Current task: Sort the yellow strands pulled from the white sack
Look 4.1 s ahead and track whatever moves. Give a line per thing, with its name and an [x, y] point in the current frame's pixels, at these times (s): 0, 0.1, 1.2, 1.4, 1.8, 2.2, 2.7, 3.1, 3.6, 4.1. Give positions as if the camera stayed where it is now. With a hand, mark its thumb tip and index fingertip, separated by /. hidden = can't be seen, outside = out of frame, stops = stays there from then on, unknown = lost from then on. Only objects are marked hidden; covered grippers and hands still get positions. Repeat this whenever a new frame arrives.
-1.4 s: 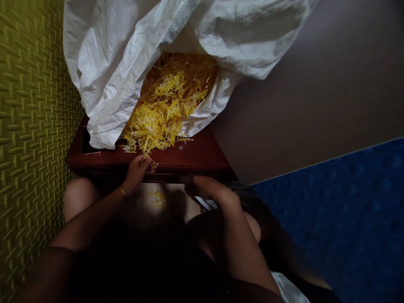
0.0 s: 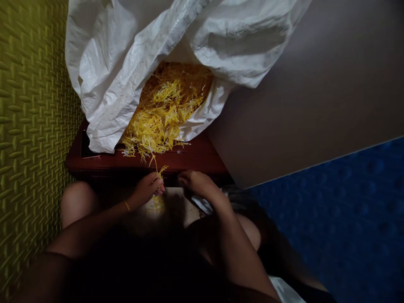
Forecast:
tangled bunch of yellow strands: [160, 173] [162, 176] [157, 170] [165, 182] [164, 176] [165, 179] [167, 173] [160, 169] [165, 169] [164, 170]
left hand: [163, 180]/[162, 186] [165, 184]/[164, 189] [161, 180]/[162, 183] [168, 191]/[167, 196] [160, 181]/[160, 182] [161, 181]/[159, 180] [165, 177]/[160, 181] [157, 175]/[154, 177] [160, 176]/[159, 174] [160, 176]/[158, 175]
right hand: [176, 172]/[174, 177] [174, 167]/[168, 172] [169, 164]/[167, 161] [159, 174]/[157, 167] [169, 167]/[167, 164] [170, 164]/[169, 165] [184, 157]/[181, 159] [198, 163]/[198, 165] [180, 166]/[176, 166] [170, 167]/[174, 160]

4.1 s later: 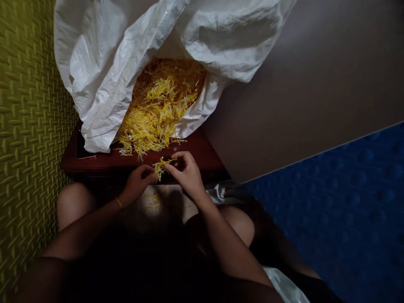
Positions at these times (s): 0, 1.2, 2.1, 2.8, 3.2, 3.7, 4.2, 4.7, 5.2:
left hand: [157, 174]/[155, 174] [155, 176]/[158, 176] [156, 175]/[157, 180] [156, 171]/[156, 175] [157, 172]/[157, 176] stops
right hand: [165, 165]/[169, 158] [157, 173]/[157, 168] [202, 150]/[197, 148] [173, 165]/[169, 165] [165, 166]/[167, 169] [167, 165]/[169, 166] [163, 166]/[162, 160] [169, 163]/[168, 165] [200, 152]/[198, 154]

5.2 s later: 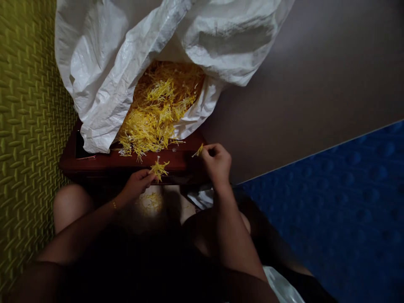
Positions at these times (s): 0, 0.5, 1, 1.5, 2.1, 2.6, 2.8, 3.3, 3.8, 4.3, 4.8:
tangled bunch of yellow strands: [158, 170] [159, 169] [160, 171] [153, 169] [165, 167] [157, 169] [161, 172] [161, 173] [167, 172] [151, 172] [154, 173]
left hand: [157, 173]/[158, 179] [156, 173]/[158, 180] [157, 175]/[158, 179] [155, 177]/[155, 182] [161, 178]/[160, 186] [155, 169]/[155, 177] [159, 171]/[157, 179] [158, 172]/[156, 173] [158, 174]/[159, 179] [153, 176]/[154, 173] [150, 170]/[152, 170]
right hand: [199, 153]/[197, 155] [190, 180]/[190, 180] [170, 169]/[166, 170] [162, 172]/[160, 170] [190, 151]/[189, 155] [184, 187]/[186, 186] [180, 169]/[176, 173] [162, 170]/[164, 169] [172, 162]/[171, 166] [194, 160]/[195, 164] [187, 178]/[188, 180]

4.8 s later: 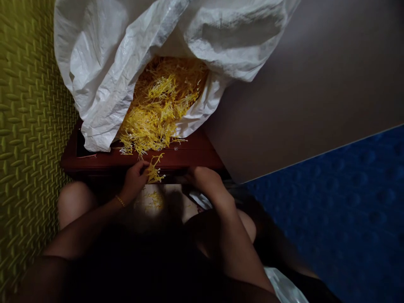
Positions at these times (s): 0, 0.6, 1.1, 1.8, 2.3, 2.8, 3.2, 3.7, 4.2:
tangled bunch of yellow strands: [154, 172] [157, 174] [160, 174] [154, 172] [163, 172] [153, 174] [149, 168] [155, 171] [157, 173]
small yellow sprig: hidden hidden hidden hidden hidden [178, 153] [172, 156] [160, 163] [161, 162]
left hand: [150, 169]/[152, 169] [153, 169]/[152, 173] [154, 170]/[154, 173] [150, 172]/[150, 172] [157, 171]/[155, 177] [149, 166]/[149, 171] [146, 164]/[148, 155] [156, 170]/[156, 170] [154, 171]/[155, 177]
right hand: [188, 177]/[189, 178] [162, 169]/[159, 169] [164, 164]/[162, 158] [155, 174]/[154, 169] [177, 156]/[176, 157] [186, 152]/[190, 153] [176, 159]/[176, 152] [163, 165]/[164, 162] [157, 170]/[155, 161]

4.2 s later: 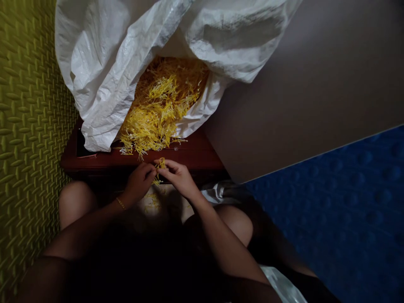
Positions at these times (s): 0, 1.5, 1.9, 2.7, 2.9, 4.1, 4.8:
left hand: [155, 171]/[156, 177] [157, 171]/[158, 173] [157, 172]/[158, 174] [143, 181]/[139, 185] unknown
right hand: [158, 170]/[156, 161] [166, 169]/[163, 166] [160, 172]/[158, 172] [190, 178]/[190, 175] [172, 172]/[172, 170] [166, 167]/[168, 178] [159, 168]/[158, 166]

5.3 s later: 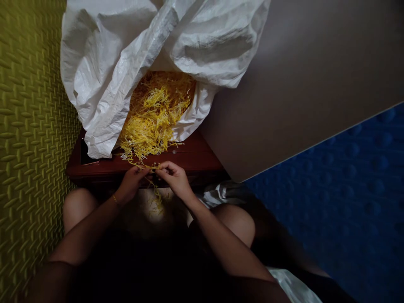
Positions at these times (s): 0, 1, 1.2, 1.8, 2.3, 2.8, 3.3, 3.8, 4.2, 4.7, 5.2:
tangled bunch of yellow strands: [151, 171] [149, 169] [145, 172] [142, 170] [149, 175] hidden hidden hidden hidden hidden hidden
short yellow strand piece: hidden hidden hidden [169, 161] [170, 170] hidden hidden hidden hidden hidden hidden
left hand: [150, 169]/[147, 170] [151, 169]/[146, 170] [150, 167]/[146, 171] [146, 163]/[144, 168] [152, 168]/[152, 172] [134, 193]/[134, 196] [130, 191]/[131, 194] unknown
right hand: [156, 170]/[157, 171] [153, 175]/[155, 170] [154, 178]/[150, 180] [170, 164]/[171, 166] [172, 171]/[172, 171] [192, 191]/[187, 194] [190, 194]/[182, 192] [164, 164]/[160, 165] [141, 162]/[145, 159] [144, 161]/[145, 164] [146, 175]/[148, 179]

